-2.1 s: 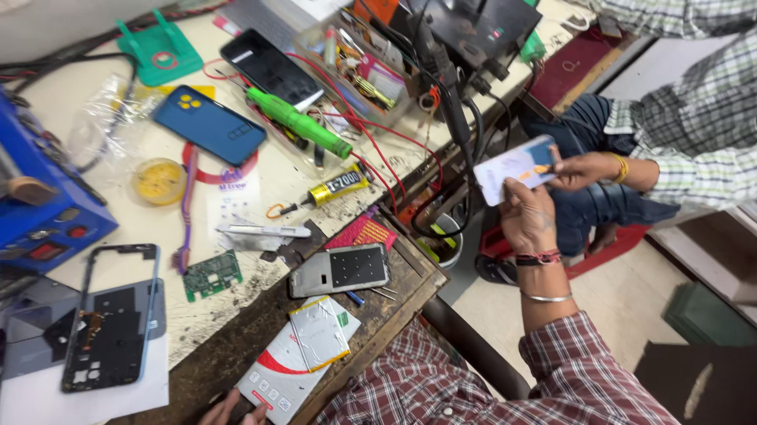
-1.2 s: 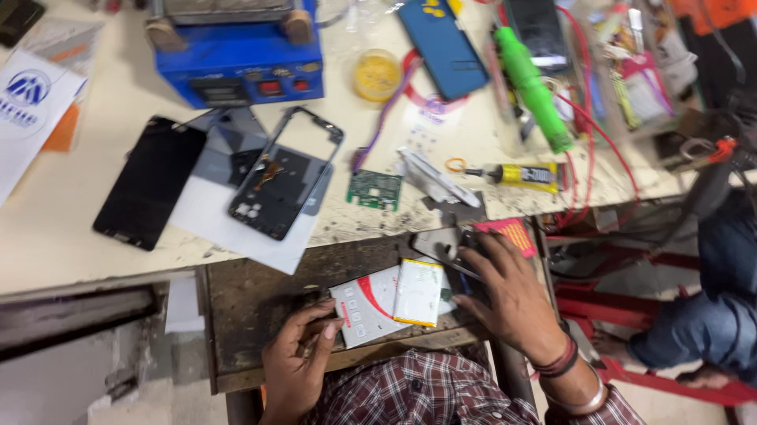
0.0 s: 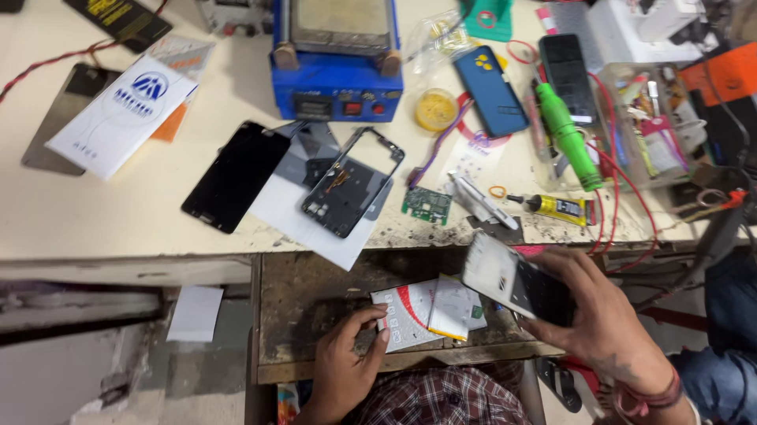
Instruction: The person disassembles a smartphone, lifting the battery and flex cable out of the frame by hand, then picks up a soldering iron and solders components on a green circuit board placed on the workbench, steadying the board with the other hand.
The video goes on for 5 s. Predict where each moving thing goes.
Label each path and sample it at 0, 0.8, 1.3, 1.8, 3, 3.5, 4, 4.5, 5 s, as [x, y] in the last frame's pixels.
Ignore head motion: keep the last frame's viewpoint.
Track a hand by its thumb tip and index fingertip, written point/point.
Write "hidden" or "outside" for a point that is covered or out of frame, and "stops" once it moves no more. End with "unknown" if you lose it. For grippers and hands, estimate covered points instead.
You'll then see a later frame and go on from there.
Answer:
silver phone frame with black panel: [520, 283] [340, 176] stops
white phone battery with yellow edges: [451, 308] [451, 308] [447, 317] [481, 327] [512, 156] stops
left hand: [384, 331]/[378, 312] [416, 376]/[407, 305] [408, 366]/[401, 305] [408, 366]/[402, 304] [397, 363]/[399, 302] [395, 364]/[398, 300] [386, 361]/[389, 305] [386, 354]/[390, 303] [531, 317]/[540, 287]
right hand: [526, 322]/[535, 256] [429, 292]/[424, 238] [464, 354]/[425, 299] [493, 342]/[478, 328] outside outside unknown

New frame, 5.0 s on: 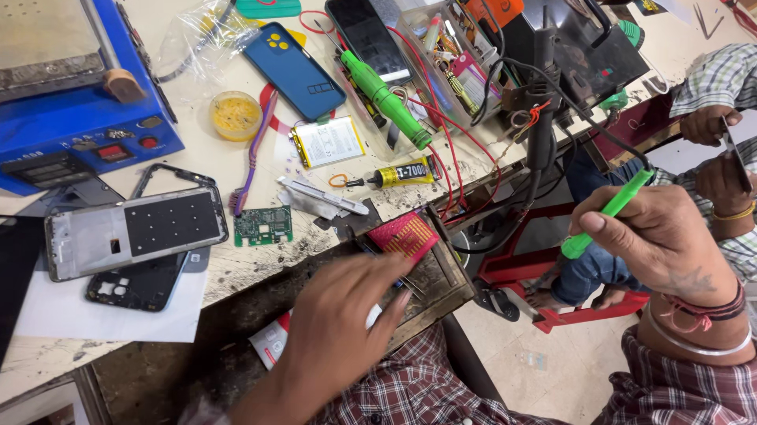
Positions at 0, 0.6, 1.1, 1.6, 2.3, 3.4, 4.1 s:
slim green soldering iron: [597, 222] [644, 253] [624, 257] [597, 264] [593, 270] [594, 272] [685, 285]
left hand: [402, 294]/[401, 260] [514, 96]/[516, 91] [430, 75]/[426, 91] [428, 79]/[434, 81] [397, 73]/[389, 84] [419, 91]/[413, 72] [431, 145]/[438, 146]
right hand: [590, 220]/[580, 230] [639, 247]/[634, 261] [616, 251]/[610, 262] [590, 261]/[582, 268] [585, 267]/[581, 270] [586, 273]/[583, 274] [674, 279]/[680, 269]

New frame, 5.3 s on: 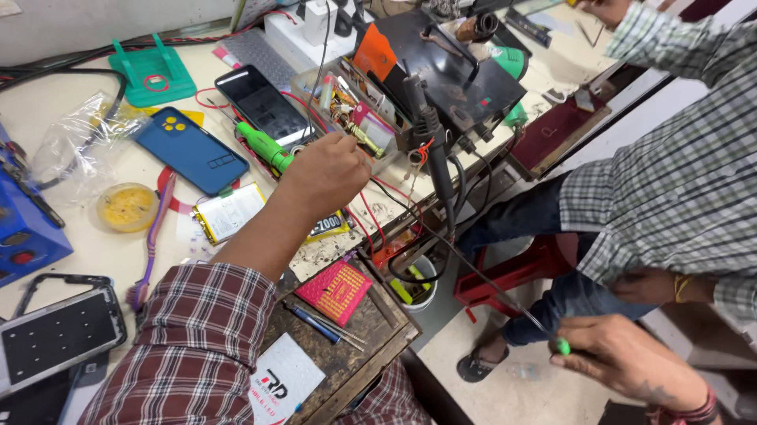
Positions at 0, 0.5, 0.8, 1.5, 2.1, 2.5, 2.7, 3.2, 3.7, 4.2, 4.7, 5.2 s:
slim green soldering iron: [562, 346] [546, 360] [553, 336] [324, 259] [313, 260] [310, 270] [312, 268] stops
left hand: [354, 174]/[348, 176] [380, 173]/[402, 150] [312, 248]/[330, 215] [199, 354]/[186, 329] [223, 356]/[210, 326] [208, 362]/[210, 332] [206, 362]/[209, 332] [215, 361]/[211, 342] [218, 360]/[212, 341] [223, 357]/[209, 341] stops
right hand: [553, 364]/[561, 351] [542, 376]/[534, 368] [551, 351]/[545, 343] [319, 262]/[312, 255] [301, 257]/[305, 245] [301, 269]/[306, 259] [305, 263]/[308, 254] [306, 266]/[307, 261] [305, 260]/[306, 257] [306, 261]/[307, 257] [305, 265]/[310, 259] [299, 262]/[306, 258]

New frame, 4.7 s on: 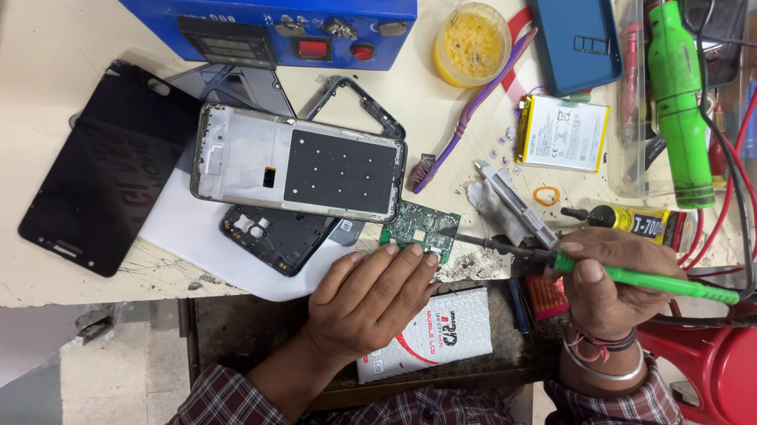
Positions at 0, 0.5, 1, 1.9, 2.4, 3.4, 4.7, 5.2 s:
slim green soldering iron: [594, 269] [593, 263] [583, 265] [578, 264] [562, 236] [559, 227] [580, 262] [583, 266]
left hand: [432, 281]/[431, 258] [432, 280]/[432, 257] [431, 282]/[432, 257] [429, 280]/[427, 253] [430, 269]/[423, 237] [426, 260]/[414, 231] [426, 273]/[419, 250] [427, 277]/[421, 254]
right hand: [592, 262]/[583, 248] [590, 255]/[581, 244] [570, 265]/[572, 247] [561, 266]/[562, 254] [546, 235]/[545, 221] [543, 231]/[539, 215] [565, 259]/[560, 244] [566, 266]/[563, 251]

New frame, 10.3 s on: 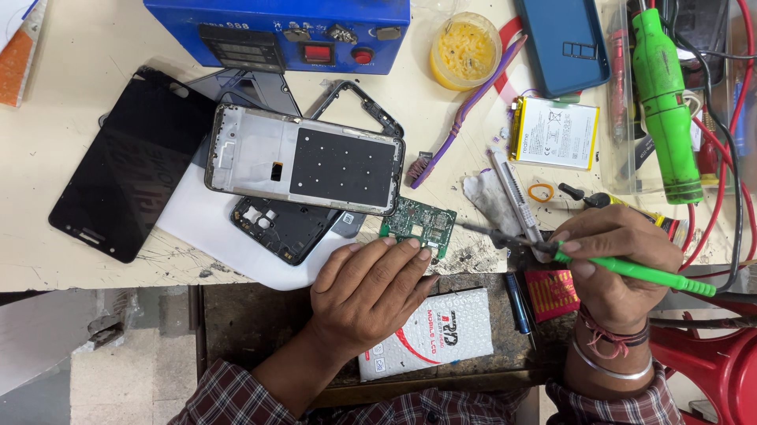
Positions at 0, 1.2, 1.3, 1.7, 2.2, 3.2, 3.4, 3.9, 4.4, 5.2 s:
slim green soldering iron: [588, 259] [579, 263] [582, 257] [578, 257] [575, 260] [576, 261] [573, 261] [575, 259] stops
right hand: [577, 258]/[571, 250] [569, 260]/[564, 247] [569, 260]/[564, 245] [565, 261]/[561, 246] [561, 262]/[557, 247] [564, 261]/[559, 247] [564, 261]/[559, 247] [563, 265]/[558, 250] [563, 260]/[559, 249] [568, 261]/[563, 247]

